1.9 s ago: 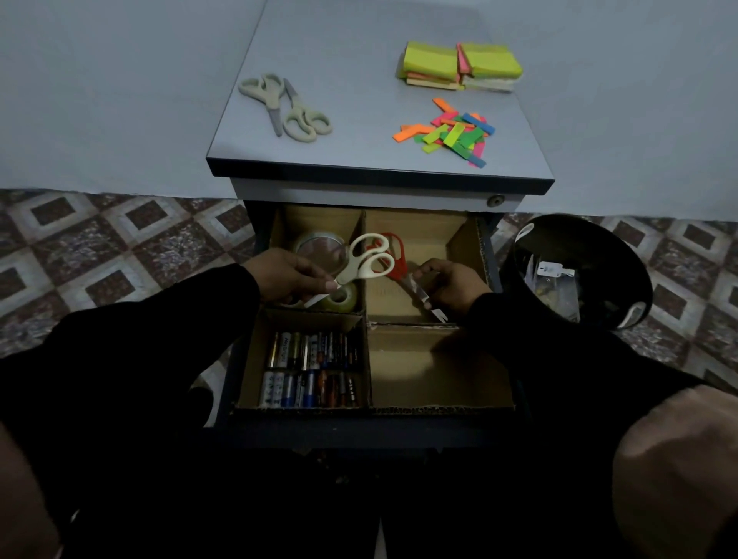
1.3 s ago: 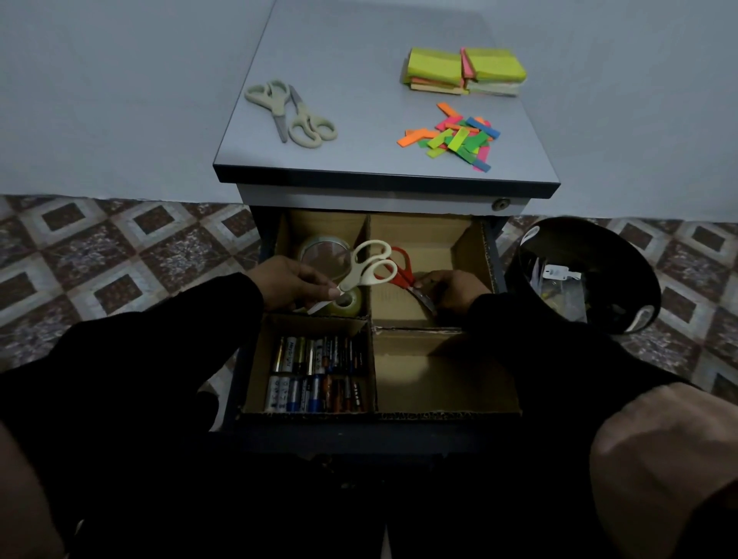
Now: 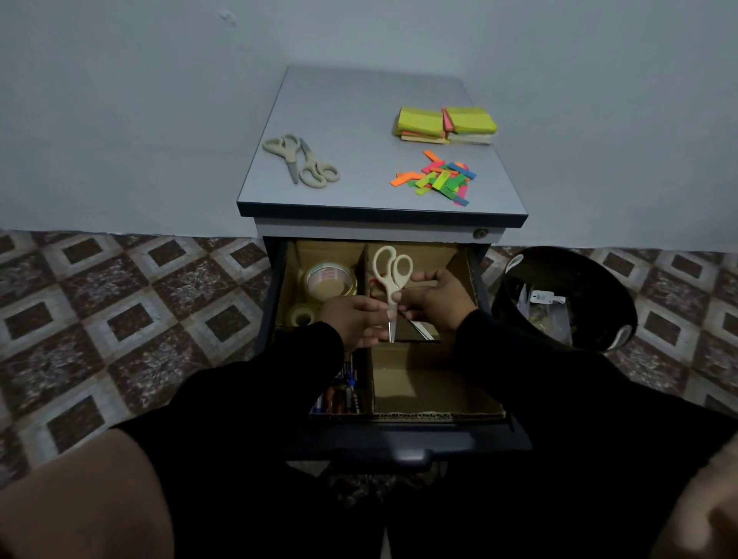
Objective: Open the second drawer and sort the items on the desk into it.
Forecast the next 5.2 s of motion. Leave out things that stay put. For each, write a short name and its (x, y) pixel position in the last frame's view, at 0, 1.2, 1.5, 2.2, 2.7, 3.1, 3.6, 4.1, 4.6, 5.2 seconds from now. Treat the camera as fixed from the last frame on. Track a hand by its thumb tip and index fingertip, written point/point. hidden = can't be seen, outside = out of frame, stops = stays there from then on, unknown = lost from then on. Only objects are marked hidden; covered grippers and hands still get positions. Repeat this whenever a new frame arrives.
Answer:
white-handled scissors: (392, 286) (413, 293) (397, 307) (387, 321) stops
cream-handled scissors: (287, 153) (287, 153) (287, 153) (287, 153) (287, 153) (287, 153) (287, 153) (282, 149) (286, 151) (285, 170)
grey-beige-handled scissors: (314, 167) (314, 167) (314, 167) (314, 167) (314, 167) (314, 167) (314, 167) (313, 164) (318, 162) (342, 188)
left hand: (396, 313)/(390, 310) (359, 301)/(332, 276) (347, 324)/(331, 281) (347, 325)/(327, 293) (346, 324)/(329, 288) (346, 325)/(331, 288) (303, 241)/(306, 229) (289, 169)/(288, 150) (299, 163)/(282, 150) (272, 188)/(276, 175)
right hand: (392, 298)/(411, 277) (425, 303)/(433, 293) (409, 317)/(417, 305) (400, 329)/(402, 310) (403, 326)/(394, 320) (402, 318)/(395, 311) (366, 243)/(360, 230) (316, 179)/(326, 160) (313, 185)/(331, 153) (341, 214)/(355, 183)

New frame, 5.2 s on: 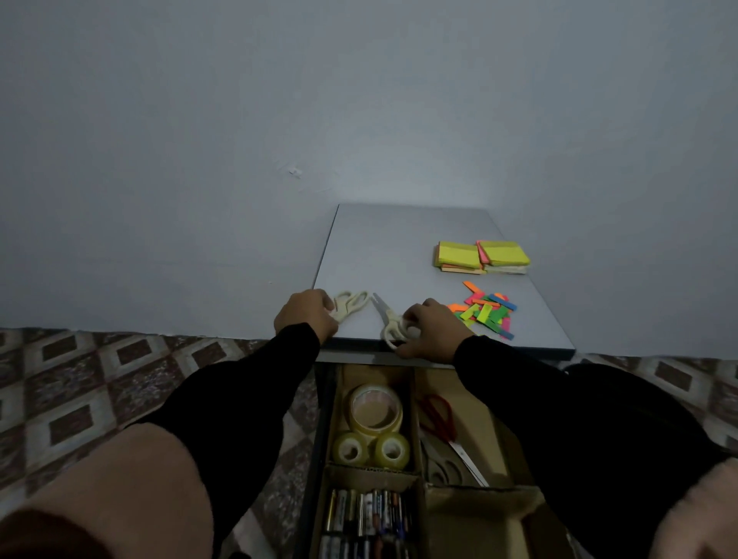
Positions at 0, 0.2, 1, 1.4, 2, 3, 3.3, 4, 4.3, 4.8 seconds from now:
cream-handled scissors: (343, 307) (356, 335) (397, 423) (396, 423) (393, 426) (433, 429) (448, 434) (466, 427) (464, 435) (447, 444)
grey-beige-handled scissors: (394, 324) (416, 352) (478, 424) (463, 422) (457, 421) (471, 438) stops
left hand: (330, 322)/(334, 311) (335, 352)/(343, 346) (376, 449)/(376, 433) (373, 446)/(375, 433) (374, 448)/(373, 437) (412, 449)/(413, 438) (423, 443)/(426, 438) (420, 446)/(407, 400) (408, 467)/(384, 415) (409, 470)/(386, 411)
right hand: (394, 350)/(405, 317) (418, 381)/(422, 339) (474, 452)/(482, 407) (457, 450)/(468, 409) (465, 444)/(464, 406) (464, 427)/(453, 399) (472, 425)/(457, 405) (488, 431)/(492, 416) (480, 440)/(490, 431) (465, 457)/(470, 440)

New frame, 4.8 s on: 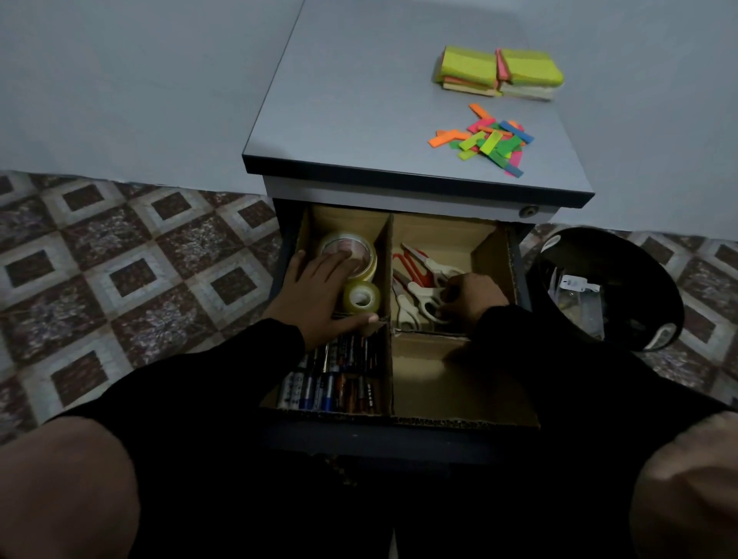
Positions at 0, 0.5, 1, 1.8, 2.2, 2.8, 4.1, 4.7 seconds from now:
yellow sticky note pad: (469, 66) (469, 66) (469, 66) (469, 66) (469, 66) (471, 65) (463, 72) (481, 37)
yellow sticky note pad: (532, 68) (532, 68) (532, 68) (532, 68) (532, 68) (530, 66) (520, 63) (567, 64)
left hand: (375, 314)/(356, 257) (374, 314)/(356, 253) (374, 315)/(354, 256) (384, 295)/(364, 259) (456, 145)/(435, 122) (465, 57)/(455, 27) (465, 75)/(440, 44) (451, 37)/(458, 4)
right hand: (438, 307)/(446, 292) (451, 311)/(450, 295) (444, 309)/(447, 286) (452, 274)/(454, 252) (504, 144)/(512, 109) (531, 44)/(551, 33) (511, 76)/(548, 49) (591, 65)/(621, 8)

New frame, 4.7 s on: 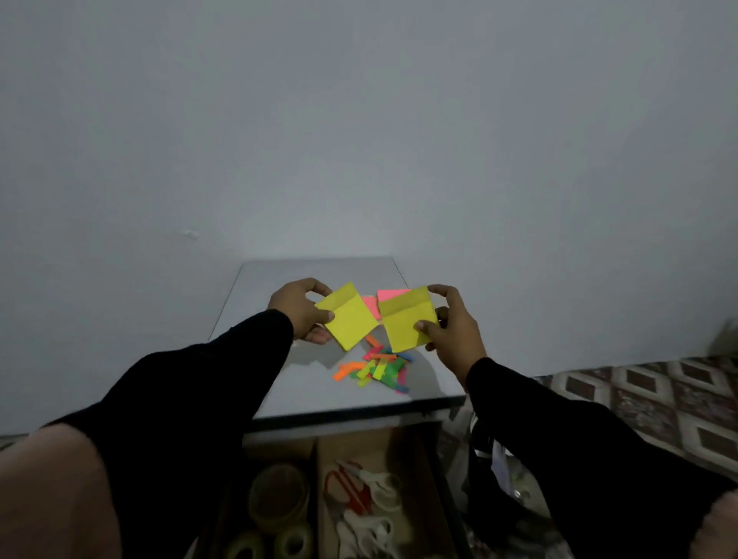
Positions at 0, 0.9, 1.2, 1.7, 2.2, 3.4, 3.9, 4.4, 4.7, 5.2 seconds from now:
yellow sticky note pad: (347, 316) outside outside outside outside hidden hidden hidden hidden hidden
yellow sticky note pad: (409, 319) outside outside outside outside outside outside outside outside outside
left hand: (328, 318)/(328, 300) outside outside outside outside outside outside outside stops
right hand: (421, 322)/(426, 290) outside/(497, 515) outside/(511, 532) outside/(511, 537) outside/(502, 543) outside/(416, 539) outside outside outside outside

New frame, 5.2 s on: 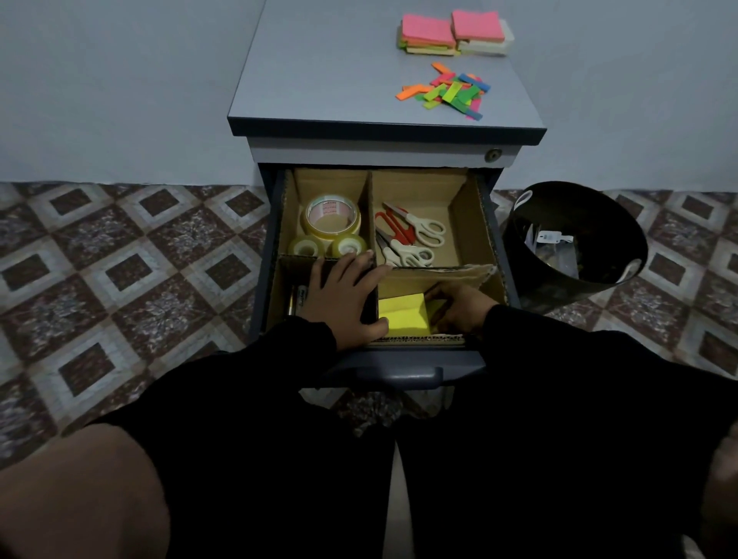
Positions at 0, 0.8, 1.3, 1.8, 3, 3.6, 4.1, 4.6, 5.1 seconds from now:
pink sticky note pad: (477, 25) (477, 25) (477, 25) (477, 25) (477, 25) (477, 25) (475, 22) (473, 44) (474, 47)
left hand: (387, 319)/(390, 258) (388, 320)/(389, 260) (389, 321)/(388, 260) (380, 302)/(387, 257) (378, 315)/(388, 261) (408, 123)/(412, 90) (428, 3)/outside (426, 33)/outside (418, 53)/(407, 16)
right hand: (439, 330)/(422, 304) (428, 326)/(422, 300) (427, 329)/(423, 302) (427, 311)/(400, 293) (422, 329)/(401, 292) (457, 134)/(452, 119) (476, 15)/outside (461, 39)/outside (464, 40)/(496, 0)

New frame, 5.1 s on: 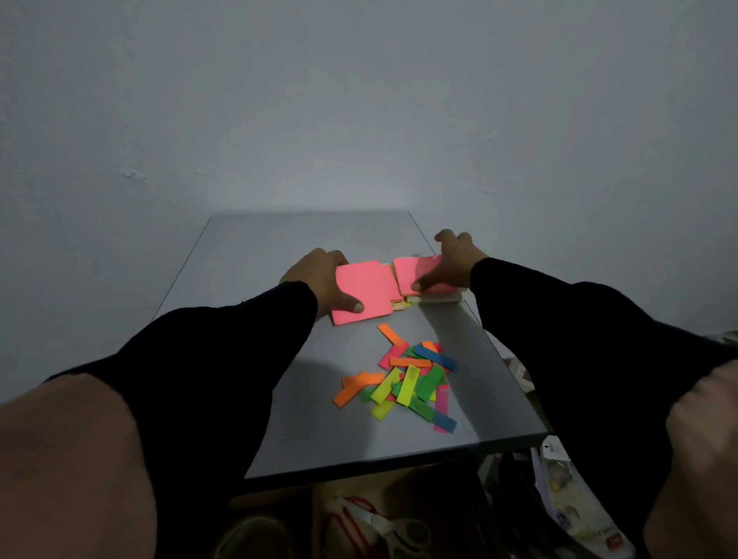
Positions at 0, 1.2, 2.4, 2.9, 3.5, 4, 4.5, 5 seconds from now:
pink sticky note pad: (362, 292) (378, 516) hidden outside outside outside outside outside
pink sticky note pad: (422, 275) (494, 414) outside outside outside outside outside outside
left hand: (360, 308)/(344, 266) (320, 509)/(335, 453) unknown
right hand: (411, 287)/(437, 243) (559, 480)/(534, 379) outside outside outside outside outside outside

